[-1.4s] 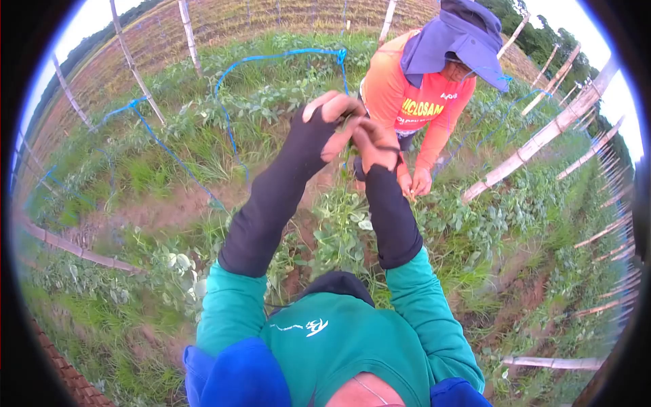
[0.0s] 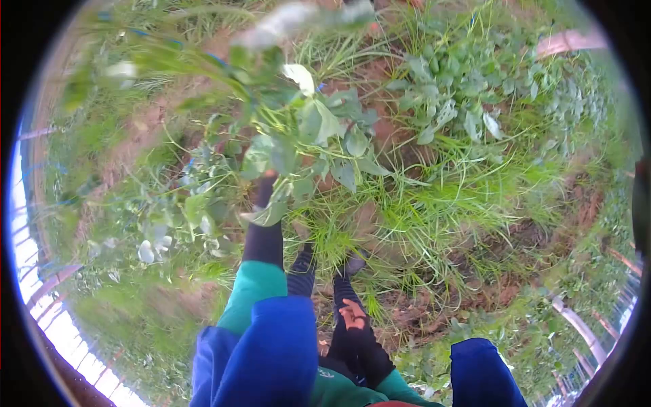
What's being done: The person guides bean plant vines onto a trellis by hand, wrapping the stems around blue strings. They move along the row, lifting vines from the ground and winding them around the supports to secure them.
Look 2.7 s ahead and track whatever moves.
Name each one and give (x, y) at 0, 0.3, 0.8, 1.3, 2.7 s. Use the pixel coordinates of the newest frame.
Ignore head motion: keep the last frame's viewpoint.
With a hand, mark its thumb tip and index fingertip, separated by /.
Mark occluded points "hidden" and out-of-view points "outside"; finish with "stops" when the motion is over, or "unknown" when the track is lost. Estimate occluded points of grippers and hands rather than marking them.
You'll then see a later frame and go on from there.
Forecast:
leafy green bean vine: (305, 132) (305, 143) (291, 156) (299, 122) (331, 120)
left hand: (276, 162)/(278, 157) (285, 148)/(284, 144) (246, 207)/(245, 200) (207, 128)/(217, 114) (256, 140)/(258, 133)
right hand: (344, 311)/(347, 300) (342, 307)/(342, 298) (276, 247)/(269, 228) (259, 180)/(264, 162) (289, 143)/(291, 137)

